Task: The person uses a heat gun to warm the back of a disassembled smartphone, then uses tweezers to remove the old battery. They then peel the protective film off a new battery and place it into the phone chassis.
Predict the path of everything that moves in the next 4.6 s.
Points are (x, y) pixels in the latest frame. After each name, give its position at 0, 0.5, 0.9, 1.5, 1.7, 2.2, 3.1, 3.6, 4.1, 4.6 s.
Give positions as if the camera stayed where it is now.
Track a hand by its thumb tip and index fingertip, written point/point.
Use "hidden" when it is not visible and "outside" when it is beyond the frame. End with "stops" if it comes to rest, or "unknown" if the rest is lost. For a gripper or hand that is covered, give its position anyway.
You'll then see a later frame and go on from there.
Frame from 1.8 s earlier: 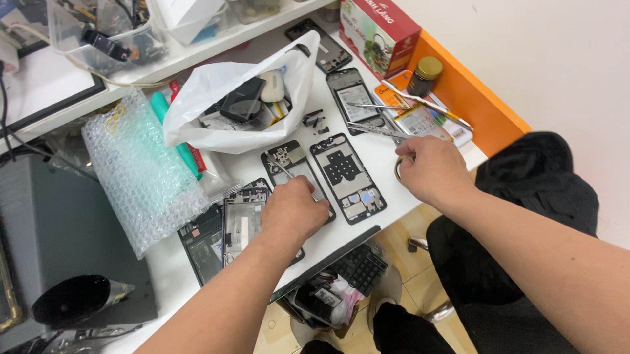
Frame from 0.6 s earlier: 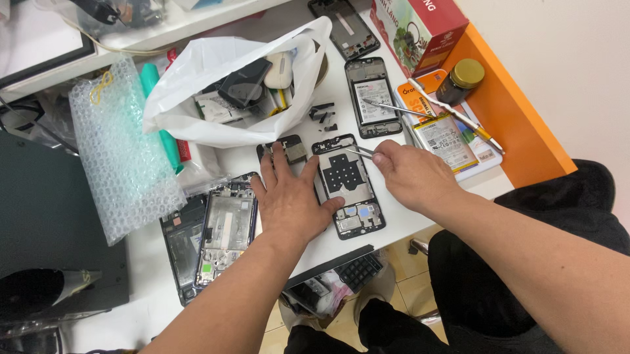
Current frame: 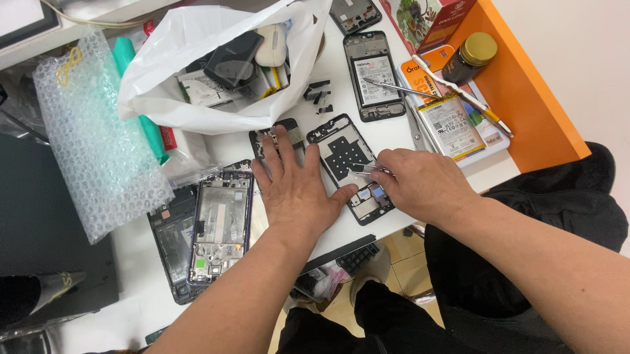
metal tweezers: (374, 172) (371, 178) (373, 178) (373, 179) (375, 176) (374, 181) (375, 182) stops
right hand: (375, 175)/(386, 171) (378, 181)/(389, 181) (380, 183)/(387, 183) (380, 184)/(390, 186) (382, 182)/(388, 182) (388, 188)/(387, 186) (389, 188)/(390, 188) (392, 190)/(391, 190) (388, 191)/(392, 190) (388, 194)/(390, 192)

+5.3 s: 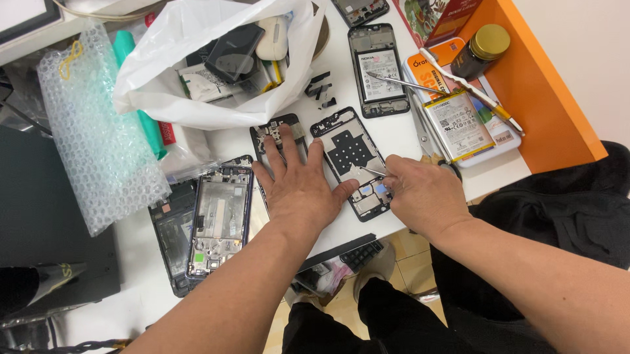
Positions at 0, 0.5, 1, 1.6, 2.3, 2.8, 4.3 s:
metal tweezers: (379, 173) (376, 173) (341, 151) (98, 146) (67, 199) (126, 339) outside
left hand: (357, 187)/(318, 145) (350, 181)/(312, 138) (318, 209)/(302, 213) outside outside outside outside
right hand: (392, 181)/(392, 181) (384, 177)/(391, 180) (366, 145)/(370, 139) (112, 160)/(127, 152) (81, 216)/(99, 200) outside/(162, 332) outside

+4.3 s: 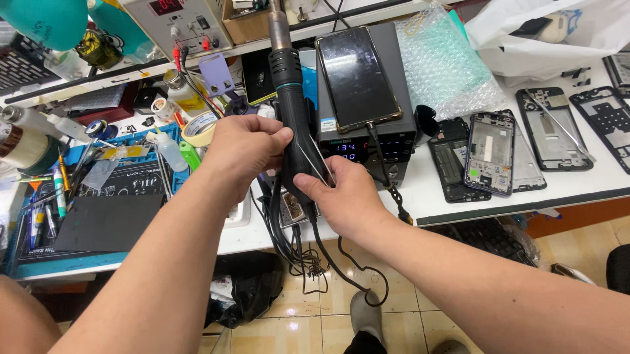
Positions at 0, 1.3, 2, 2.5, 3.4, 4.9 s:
metal tweezers: (318, 164) (360, 180) (476, 177) outside outside outside
black hot air gun: (294, 123) (293, 133) (287, 143) stops
left hand: (289, 130)/(287, 133) (304, 153)/(275, 165) (381, 86)/(367, 85) outside/(616, 200) (626, 149)/(593, 145) outside/(592, 145)
right hand: (299, 178)/(309, 177) (344, 190)/(355, 203) (459, 189)/(456, 196) outside/(626, 211) outside outside

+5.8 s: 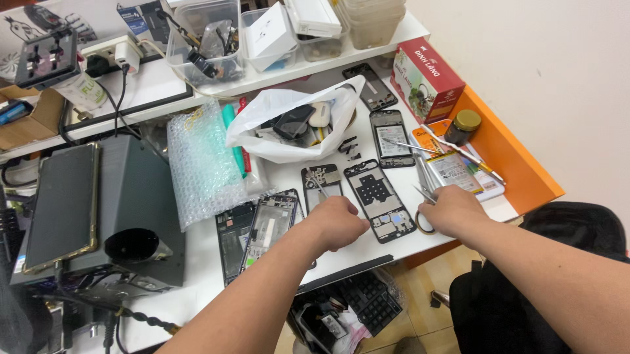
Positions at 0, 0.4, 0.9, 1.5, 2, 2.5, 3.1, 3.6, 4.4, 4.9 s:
metal tweezers: (427, 195) (441, 192) (419, 191) (401, 192) (400, 183) (394, 186) (389, 188) (400, 197) (385, 197) (384, 205)
black phone chassis with dotted black film: (380, 201) (380, 201) (380, 201) (371, 191) (367, 185) (367, 178) (369, 182) (371, 206) (371, 205) (368, 201)
left hand: (366, 224)/(353, 216) (355, 231)/(349, 228) (343, 223)/(348, 211) (364, 210)/(350, 198) (368, 196)/(358, 183) (373, 192)/(368, 175) (375, 196)/(369, 180) (368, 212)/(359, 213) (367, 220)/(350, 203) (373, 221)/(353, 182)
right hand: (420, 209)/(434, 206) (440, 206)/(457, 200) (415, 205)/(427, 202) (403, 204)/(413, 206) (407, 187)/(409, 193) (396, 192)/(404, 187) (396, 194)/(408, 195) (405, 199)/(416, 204) (387, 205)/(392, 196) (386, 209)/(391, 207)

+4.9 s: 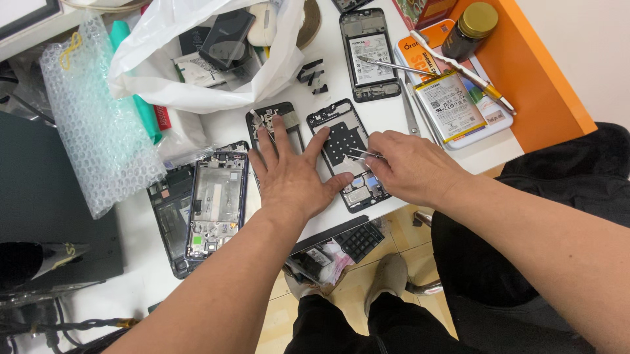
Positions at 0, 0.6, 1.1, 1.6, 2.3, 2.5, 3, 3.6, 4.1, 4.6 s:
right hand: (371, 162)/(377, 157) (370, 168)/(366, 158) (370, 167)/(369, 160) (369, 164)/(373, 158) (374, 169)/(373, 159) (370, 163)/(375, 159) (371, 164)/(373, 161) (377, 169)/(374, 163) stops

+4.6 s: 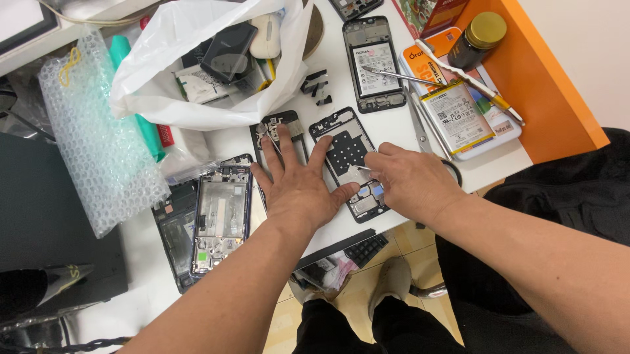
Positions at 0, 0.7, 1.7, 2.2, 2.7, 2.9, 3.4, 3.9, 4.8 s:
metal tweezers: (366, 168) (366, 166) (370, 171) (371, 172) (371, 171) (371, 169) (372, 173) (372, 171) (377, 145)
right hand: (385, 181)/(377, 173) (382, 181)/(381, 174) (382, 179)/(384, 177) (383, 180)/(381, 175) (382, 177)/(383, 174) (381, 179)/(384, 174) (382, 179)/(386, 176) (383, 178)/(382, 173) (383, 151)/(391, 151)

